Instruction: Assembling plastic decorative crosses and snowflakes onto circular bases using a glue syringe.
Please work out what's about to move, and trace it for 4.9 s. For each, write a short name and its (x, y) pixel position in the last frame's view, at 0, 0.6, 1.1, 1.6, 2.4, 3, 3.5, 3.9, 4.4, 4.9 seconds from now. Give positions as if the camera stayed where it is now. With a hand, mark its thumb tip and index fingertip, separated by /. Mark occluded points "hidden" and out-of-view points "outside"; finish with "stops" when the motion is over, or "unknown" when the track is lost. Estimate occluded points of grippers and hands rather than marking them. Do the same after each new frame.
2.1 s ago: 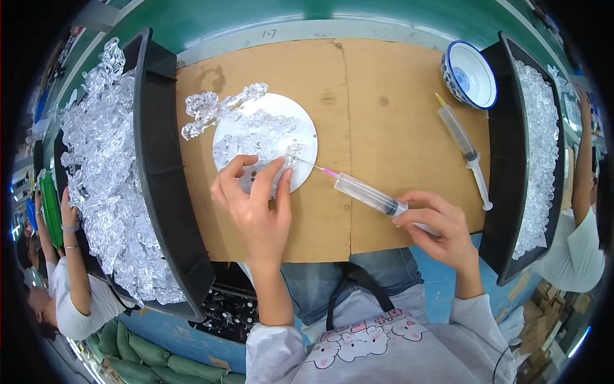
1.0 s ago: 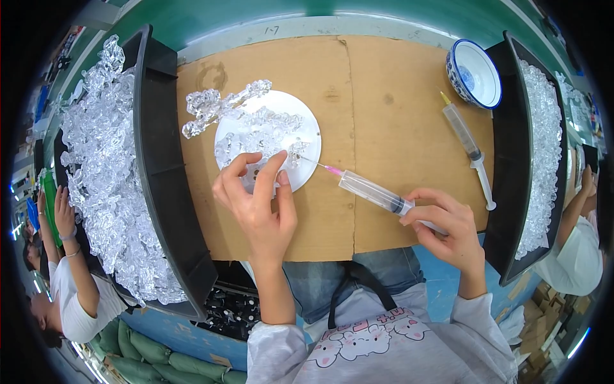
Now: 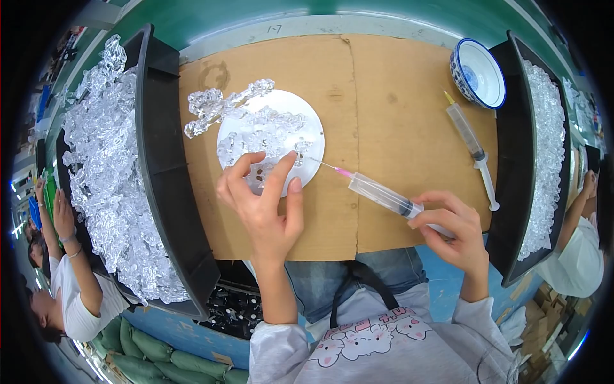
syringe with pink needle: (386, 197) (396, 179) (385, 171) (382, 169) (382, 169) (384, 170) (418, 159) (451, 182) (453, 172) (453, 159)
left hand: (292, 179)/(292, 158) (310, 179)/(295, 165) (285, 173)/(278, 158) (272, 133)/(272, 116) (273, 132)/(270, 117) (274, 131)/(272, 116) (278, 129)/(278, 116) (286, 119)/(283, 113) (286, 126)/(286, 112) (280, 188)/(228, 157)
right hand: (427, 230)/(416, 226) (434, 219)/(424, 210) (416, 211)/(406, 202) (414, 212)/(403, 204) (413, 213)/(403, 205) (415, 213)/(405, 205) (436, 208)/(429, 196) (454, 221)/(450, 211) (446, 202)/(445, 191) (445, 191)/(445, 179)

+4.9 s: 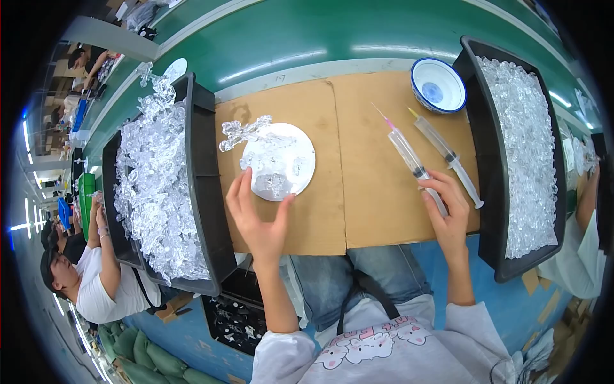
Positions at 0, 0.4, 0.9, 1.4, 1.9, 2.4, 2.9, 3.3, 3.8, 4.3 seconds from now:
syringe with pink needle: (411, 157) (410, 155) (412, 160) (415, 162) (414, 161) (403, 154) (403, 159) (408, 171) stops
white round base with clear cross: (278, 161) (267, 153) stops
white round base with clear cross: (174, 72) (174, 72) (174, 72) (191, 67) (197, 17) (315, 200) (317, 224) (316, 224) (316, 224) (305, 227)
large clear plastic figure: hidden hidden hidden hidden hidden hidden hidden hidden (264, 253) (387, 175)
left hand: (288, 194)/(249, 168) (288, 191)/(251, 164) (154, 72)/(140, 73) (177, 71)/(164, 73) (173, 17)/(176, 13) (282, 164)/(279, 152) (298, 191)/(298, 177) (198, 215)/(191, 192) (242, 261)/(217, 240) (295, 217)/(282, 200)
right hand: (427, 195)/(424, 183) (428, 191)/(426, 182) (427, 200)/(426, 189) (429, 203)/(429, 193) (428, 199)/(428, 189) (422, 187)/(419, 169) (424, 190)/(422, 166) (440, 197)/(444, 169) (389, 255)/(391, 223) (393, 177)/(396, 166)

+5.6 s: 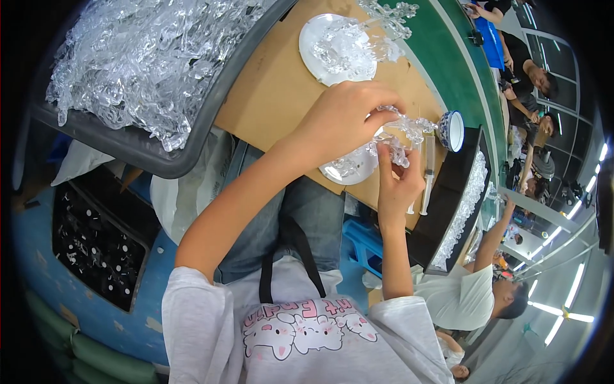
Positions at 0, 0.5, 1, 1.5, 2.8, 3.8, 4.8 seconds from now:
white round base with clear cross: (338, 51) (338, 51) (338, 51) (329, 49) (367, 30) (368, 15) (451, 47)
white round base with clear cross: (350, 154) (354, 143) (356, 135) stops
large clear plastic figure: (391, 147) (370, 134) stops
small clear plastic ornament: hidden hidden hidden hidden (444, 209) (446, 210) (431, 224)
left hand: (392, 117)/(398, 111) (364, 110)/(372, 103) (358, 81)/(364, 62) (378, 18)/outside (396, 19)/(417, 6) outside (387, 110)/(402, 96)
right hand: (380, 148)/(393, 144) (415, 186)/(427, 173) (435, 206)/(442, 200) (434, 211)/(443, 200) (441, 215)/(447, 201) (443, 216)/(449, 203) (431, 228)/(441, 218)

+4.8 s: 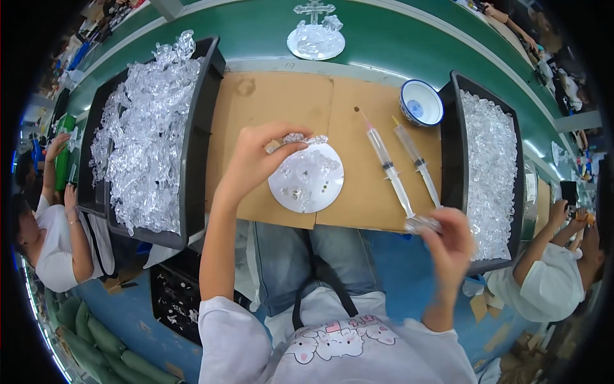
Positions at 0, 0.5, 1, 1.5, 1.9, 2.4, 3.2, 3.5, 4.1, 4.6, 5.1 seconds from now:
syringe with pink needle: (385, 159) (385, 159) (385, 159) (385, 159) (391, 160) (360, 213) (330, 229) stops
white round base with clear cross: (306, 176) (261, 168) (272, 165) (274, 167) (266, 169) stops
large clear plastic figure: (307, 170) (260, 160) (273, 155) (275, 155) (264, 163) stops
small clear plastic ornament: (421, 225) (301, 180) (287, 180) (282, 182) stops
left hand: (299, 149)/(304, 129) (255, 128)/(253, 109) (260, 194)/(258, 180) (278, 195)/(276, 184) (271, 195)/(270, 189) stops
right hand: (423, 229)/(433, 213) (302, 186)/(304, 174) (297, 182)/(295, 173) (298, 184)/(293, 174) (400, 195)/(402, 173) (383, 244)/(380, 233) (358, 257)/(348, 249) stops

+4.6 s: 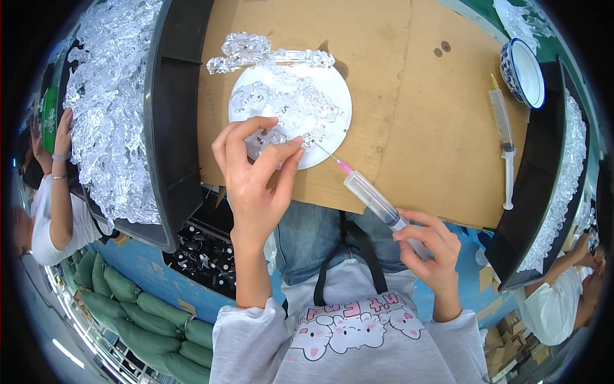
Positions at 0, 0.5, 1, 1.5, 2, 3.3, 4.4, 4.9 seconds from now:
syringe with pink needle: (377, 204) (377, 205) (385, 206) (393, 199) (384, 187) (380, 183) (379, 184) (432, 154)
small clear plastic ornament: (311, 139) (310, 138) (310, 139) (308, 136) (325, 136) (320, 135) stops
left hand: (293, 156)/(297, 145) (291, 156)/(296, 146) (291, 154)/(294, 150) (290, 150)/(289, 148) (306, 135)/(294, 105) (290, 122)/(278, 100) (291, 123)/(281, 101) (292, 122)/(283, 101)
right hand: (407, 243)/(401, 236) (406, 243)/(402, 235) (410, 247)/(408, 239) (416, 240)/(415, 233) (412, 230)/(408, 221) (410, 228)/(408, 220) (411, 230)/(409, 221) (446, 204)/(450, 192)

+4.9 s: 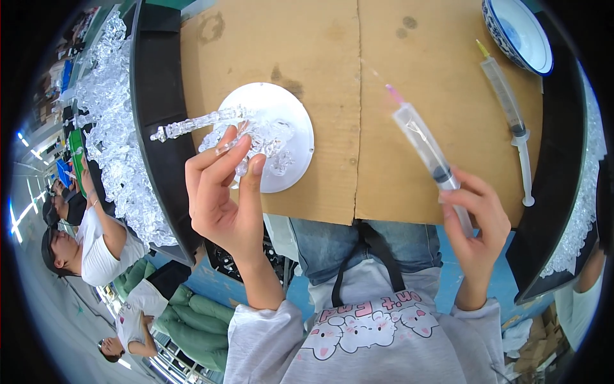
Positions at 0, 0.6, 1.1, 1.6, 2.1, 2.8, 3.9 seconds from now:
syringe with pink needle: (428, 152) (461, 125) (462, 130) (462, 135) stops
white round base with clear cross: (261, 137) (256, 143) (249, 147) (248, 137) (260, 8) hidden hidden
large clear plastic figure: (255, 139) (250, 135) (252, 135) (266, 111) outside hidden hidden
small clear plastic ornament: (279, 164) (274, 171) (287, 157) (293, 144) hidden hidden hidden
left hand: (260, 153)/(244, 139) (257, 190)/(231, 176) (279, 197)/(261, 186) (271, 188)/(260, 176) (270, 186)/(260, 168) (276, 183)/(256, 155) (297, 179)/(272, 154)
right hand: (450, 206)/(449, 194) (474, 176)/(480, 142) (304, 156)/(307, 111) (293, 105)/(300, 83) outside unknown

